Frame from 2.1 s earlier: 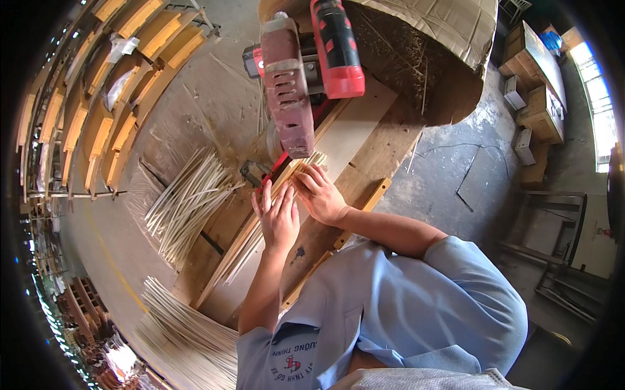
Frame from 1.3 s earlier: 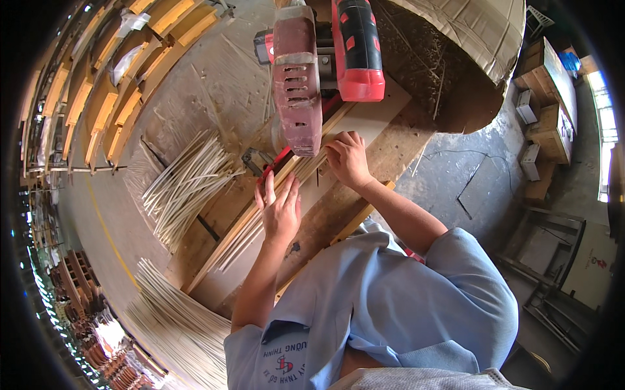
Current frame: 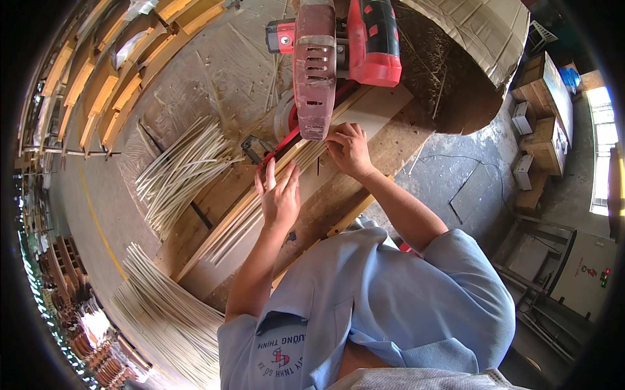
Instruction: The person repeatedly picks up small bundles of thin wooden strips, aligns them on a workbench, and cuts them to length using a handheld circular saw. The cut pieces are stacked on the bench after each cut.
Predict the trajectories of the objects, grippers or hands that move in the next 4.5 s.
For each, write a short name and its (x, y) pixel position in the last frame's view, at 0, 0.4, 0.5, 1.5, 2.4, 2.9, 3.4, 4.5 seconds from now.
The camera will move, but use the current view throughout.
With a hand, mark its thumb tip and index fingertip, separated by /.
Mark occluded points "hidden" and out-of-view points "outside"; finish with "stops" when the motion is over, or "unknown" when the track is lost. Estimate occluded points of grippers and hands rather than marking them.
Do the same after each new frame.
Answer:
right hand: (328, 143)/(326, 140) (331, 145)/(328, 142) (330, 147)/(327, 143) (327, 152)/(328, 145) (322, 170)/(322, 155) (323, 166)/(318, 148) (325, 167)/(322, 149) outside

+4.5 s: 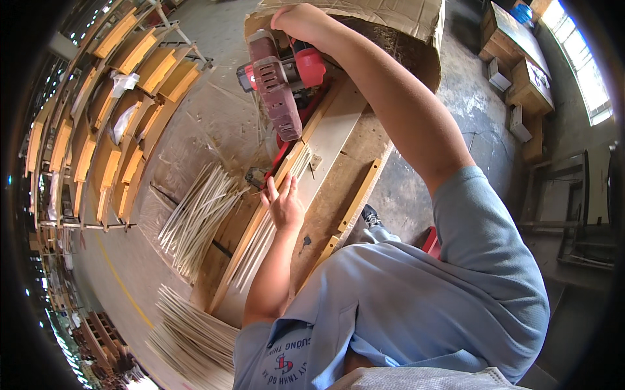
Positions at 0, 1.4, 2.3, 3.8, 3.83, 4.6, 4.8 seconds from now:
red circular chop saw: (281, 76) (295, 96) (291, 102) (282, 74) stops
bundle of thin wooden strips: (270, 220) (268, 225) (267, 225) (264, 235) (262, 237) (203, 215) (211, 217)
left hand: (291, 194)/(293, 176) (285, 196)/(289, 181) (288, 195)/(291, 181) (284, 208)/(273, 185) (281, 210)/(269, 188) (207, 218)/(202, 211) (213, 222)/(208, 215)
right hand: (271, 29)/(273, 33) (301, 126)/(295, 118) (311, 151)/(301, 137) (275, 165)/(273, 174) (274, 168)/(271, 176) (242, 162)/(250, 174) (235, 162)/(241, 176)

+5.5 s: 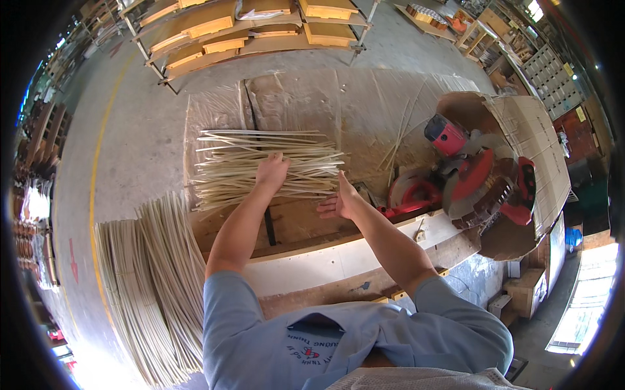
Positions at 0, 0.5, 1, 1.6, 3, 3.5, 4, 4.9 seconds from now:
bundle of thin wooden strips: (275, 156) (261, 139) (267, 142) hidden hidden hidden hidden hidden
bundle of thin wooden strips: hidden hidden hidden hidden hidden (232, 263) (230, 272) (228, 275)
left hand: (280, 169)/(287, 162) (273, 149)/(274, 145) (286, 147)/(275, 131) (290, 152)/(277, 142) (218, 309)/(214, 305) (220, 319)/(213, 315) (224, 314)/(218, 313) (231, 310)/(228, 314)
right hand: (339, 169)/(327, 191) (313, 183)/(315, 201) (312, 178)/(312, 186) (319, 182)/(324, 191) (225, 284)/(236, 287) (223, 270)/(229, 276) (216, 277)/(223, 282) (216, 281)/(223, 285)

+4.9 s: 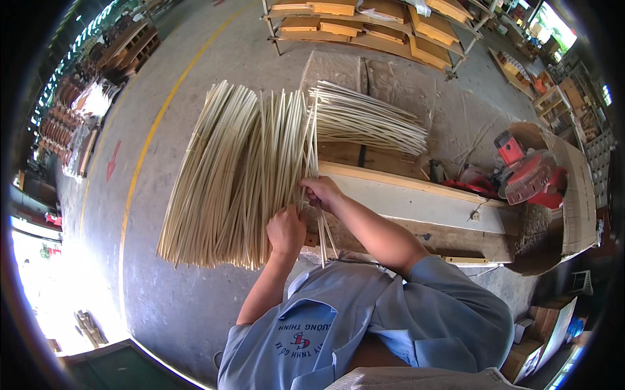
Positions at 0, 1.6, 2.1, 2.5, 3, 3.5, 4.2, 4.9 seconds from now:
bundle of thin wooden strips: (313, 179) (472, 166) (442, 168) (428, 162) (415, 156) (419, 215) (452, 213) (441, 202)
left hand: (301, 211)/(294, 215) (299, 199)/(300, 175) (479, 207)/(482, 175) (469, 195)/(472, 190) (438, 190)/(432, 177) (417, 224)/(418, 210) (417, 206)/(400, 213) (413, 196)/(397, 205)
right hand: (298, 182)/(303, 187) (456, 185)/(456, 185) (428, 196)/(427, 188) (419, 197)/(418, 189) (437, 210)/(436, 210) (448, 242)/(451, 236) (454, 230)/(461, 220) (445, 220)/(453, 208)

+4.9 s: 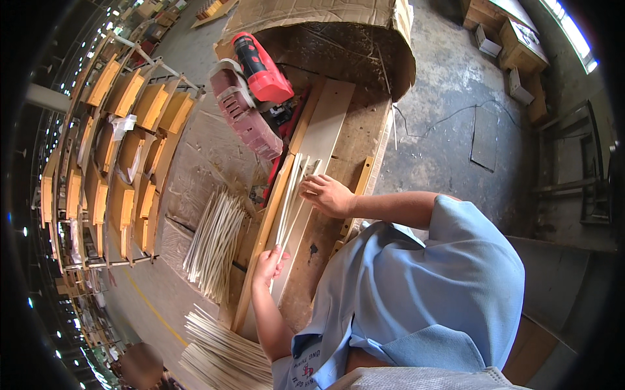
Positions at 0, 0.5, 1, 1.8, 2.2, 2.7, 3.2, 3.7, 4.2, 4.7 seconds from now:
bundle of thin wooden strips: (292, 208) (288, 208) (286, 211) (287, 211) (285, 211) (285, 211) (284, 211) (282, 211) (281, 215) (275, 227)
left hand: (278, 243)/(287, 257) (277, 243)/(286, 256) (277, 243)/(286, 257) (279, 244)/(290, 257) (277, 243)/(287, 256) (276, 242)/(286, 257) (275, 242)/(285, 257) (272, 243)/(281, 256) (262, 245)/(257, 245) (294, 200)/(289, 186)
right hand: (312, 206)/(300, 194) (301, 198)/(302, 194) (298, 196)/(294, 191) (302, 202)/(289, 191) (302, 201)/(287, 192) (300, 201)/(288, 192) (298, 208)/(286, 192) (298, 208)/(285, 192) (298, 211)/(285, 192) (297, 205)/(284, 179)

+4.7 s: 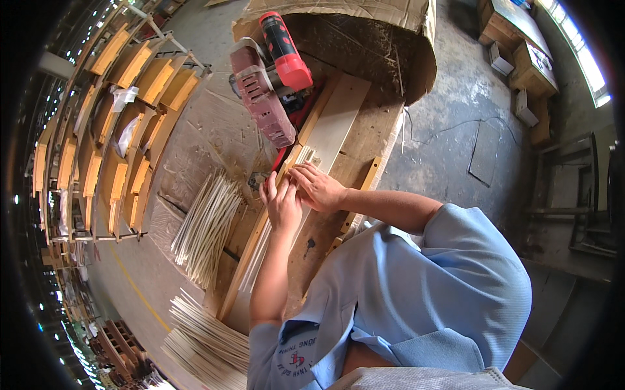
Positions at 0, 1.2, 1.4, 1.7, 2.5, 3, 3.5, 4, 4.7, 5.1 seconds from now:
right hand: (298, 197)/(288, 169) (313, 159)/(309, 148) (318, 150)/(316, 146) (318, 155)/(315, 151) (316, 160)/(313, 156) (314, 157)/(313, 149) (314, 157)/(312, 155) (314, 157)/(312, 150) stops

